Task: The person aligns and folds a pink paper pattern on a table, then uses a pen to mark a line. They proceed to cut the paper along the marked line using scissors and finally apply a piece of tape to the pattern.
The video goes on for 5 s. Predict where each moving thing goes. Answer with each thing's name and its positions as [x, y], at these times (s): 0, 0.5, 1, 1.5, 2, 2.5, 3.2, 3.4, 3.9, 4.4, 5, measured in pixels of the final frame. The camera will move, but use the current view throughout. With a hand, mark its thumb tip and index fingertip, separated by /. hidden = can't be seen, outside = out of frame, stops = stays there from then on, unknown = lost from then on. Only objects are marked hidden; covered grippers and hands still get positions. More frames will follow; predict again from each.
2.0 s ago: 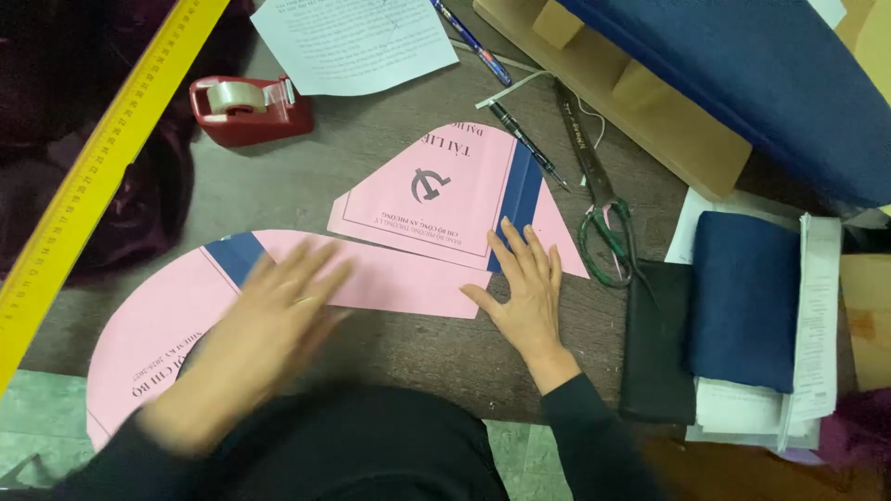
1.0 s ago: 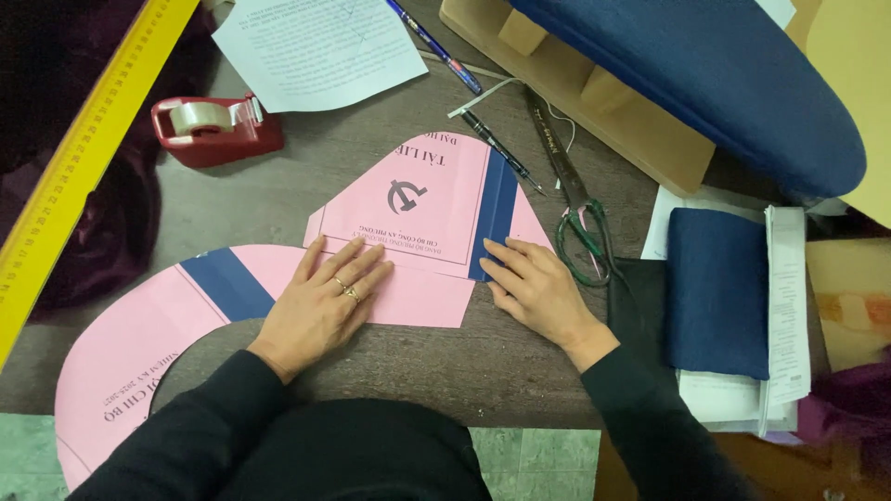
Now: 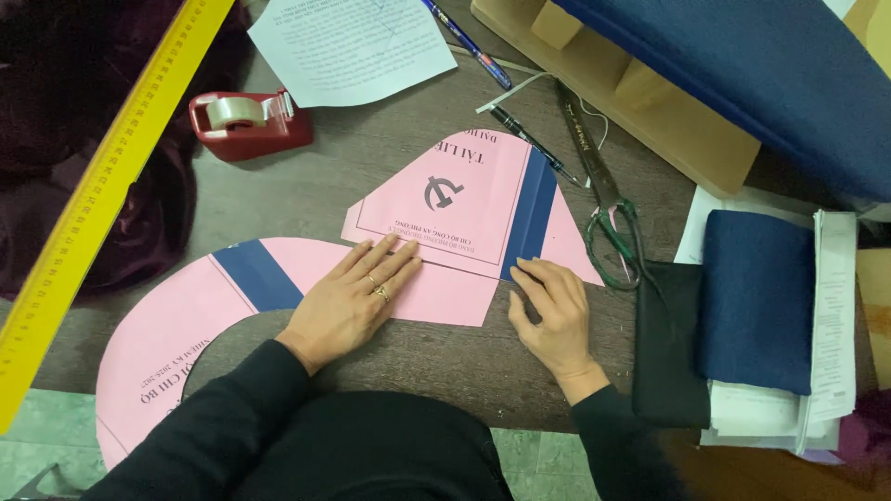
left hand: [389, 299]/[420, 261] [388, 300]/[418, 265] [389, 300]/[418, 267] [390, 299]/[419, 267] [391, 301]/[418, 268] [389, 301]/[418, 267] [392, 299]/[420, 266] [392, 299]/[420, 266] [388, 296]/[416, 253] [391, 291]/[403, 247] [385, 290]/[398, 250]
right hand: [514, 290]/[512, 270] [512, 287]/[505, 269] [508, 289]/[505, 270] [509, 288]/[506, 271] [508, 289]/[508, 268] [526, 282]/[515, 266] [522, 251]/[522, 260] [522, 250]/[524, 259] [520, 274]/[513, 266] [511, 277]/[502, 266] [485, 288]/[488, 267]

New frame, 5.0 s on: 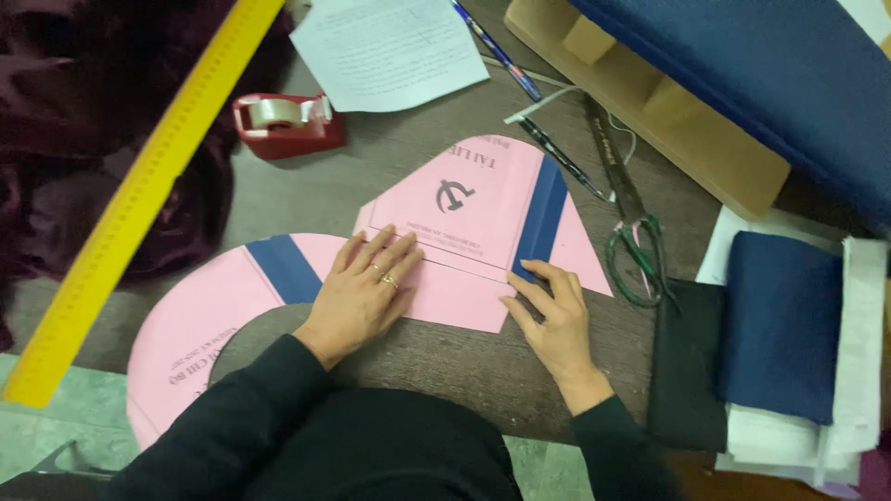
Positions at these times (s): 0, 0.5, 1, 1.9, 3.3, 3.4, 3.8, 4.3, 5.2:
long curved pink paper pattern strip: [253, 278] [273, 273] [257, 275] [293, 133] [226, 251] stops
rounded triangular pink paper pattern piece: [480, 214] [481, 221] [481, 220] [555, 148] [484, 344] [486, 348] [488, 365] [496, 350] [494, 348]
left hand: [406, 292]/[421, 254] [317, 283]/[297, 225] [270, 302]/[249, 242] outside/[35, 175] [418, 389]/[429, 346] [433, 394]/[437, 350] [408, 377]/[408, 346] [386, 365]/[379, 338] [394, 370]/[390, 336]
right hand: [504, 296]/[509, 276] [513, 293]/[518, 268] [536, 267]/[579, 211] [617, 220]/[623, 225] [576, 348]/[561, 357] [572, 354]/[558, 362] [566, 364]/[551, 374] [573, 351]/[557, 361] [576, 347]/[561, 356]

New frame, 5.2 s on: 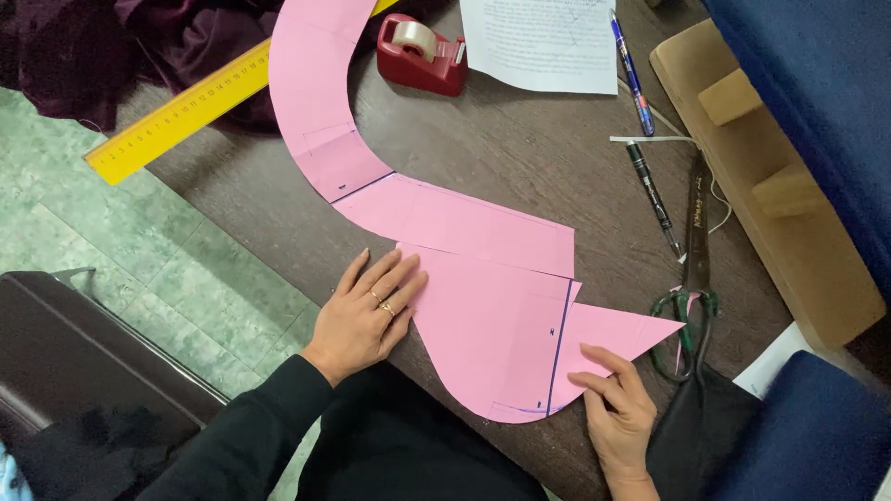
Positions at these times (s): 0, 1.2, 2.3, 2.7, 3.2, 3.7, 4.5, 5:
left hand: [413, 307]/[427, 272] [416, 302]/[451, 269] [430, 304]/[456, 267] [427, 301]/[455, 266] [429, 303]/[455, 266] [429, 302]/[454, 267] outside unknown
right hand: [590, 377]/[571, 376] [614, 382]/[589, 365] [478, 307]/[492, 262] [477, 310]/[491, 263] stops

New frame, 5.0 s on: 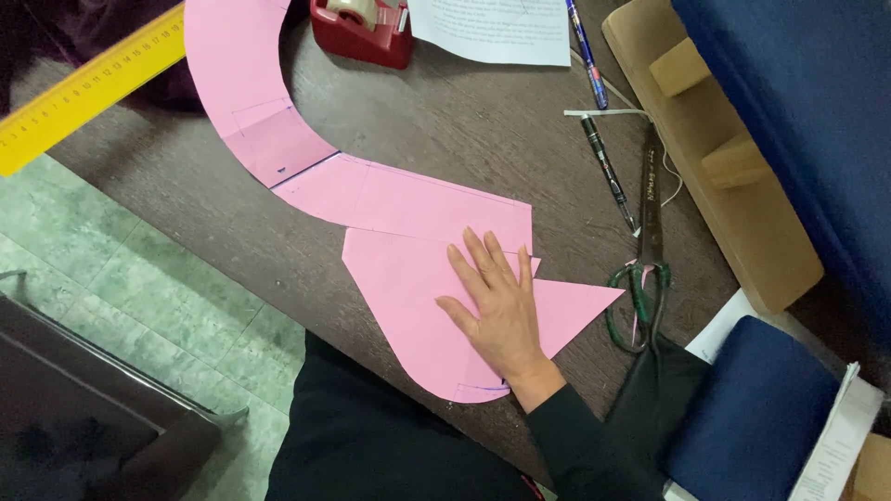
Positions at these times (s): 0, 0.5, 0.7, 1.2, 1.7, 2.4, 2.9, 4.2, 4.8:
long curved pink paper pattern strip: [258, 125] [258, 125] [258, 125] [258, 125] [249, 123] [251, 121] [254, 121] [250, 113] [249, 109]
right hand: [434, 300]/[447, 250] [433, 297]/[447, 246] [434, 296]/[446, 247] [434, 301]/[444, 247] [432, 302]/[441, 248] [438, 293]/[446, 254] [491, 278]/[489, 260] [454, 286]/[452, 261] [466, 281]/[466, 261]

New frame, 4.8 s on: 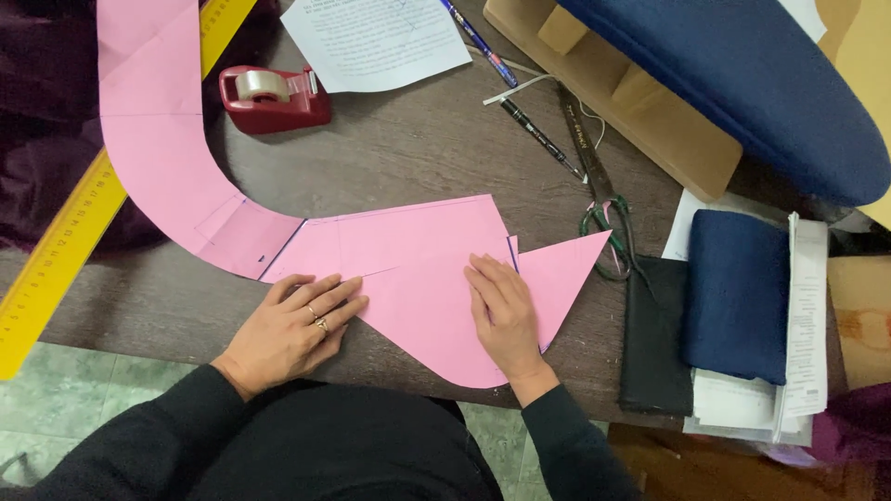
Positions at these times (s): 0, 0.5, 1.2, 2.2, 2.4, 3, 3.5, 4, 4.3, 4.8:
long curved pink paper pattern strip: [216, 221] [220, 207] [224, 197] [228, 199] [227, 198] [232, 198] [237, 199] stops
rounded triangular pink paper pattern piece: [479, 306] [481, 301] [493, 289] stops
left hand: [344, 327]/[367, 302] [348, 318]/[372, 290] [350, 306]/[369, 276] [347, 309]/[367, 281] [347, 309]/[368, 280] [347, 309]/[371, 278] [354, 312]/[373, 276] stops
right hand: [472, 287]/[465, 270] [474, 279]/[473, 254] [484, 265]/[480, 241] [485, 262]/[481, 239] [485, 261]/[481, 238] [487, 262]/[484, 236] stops

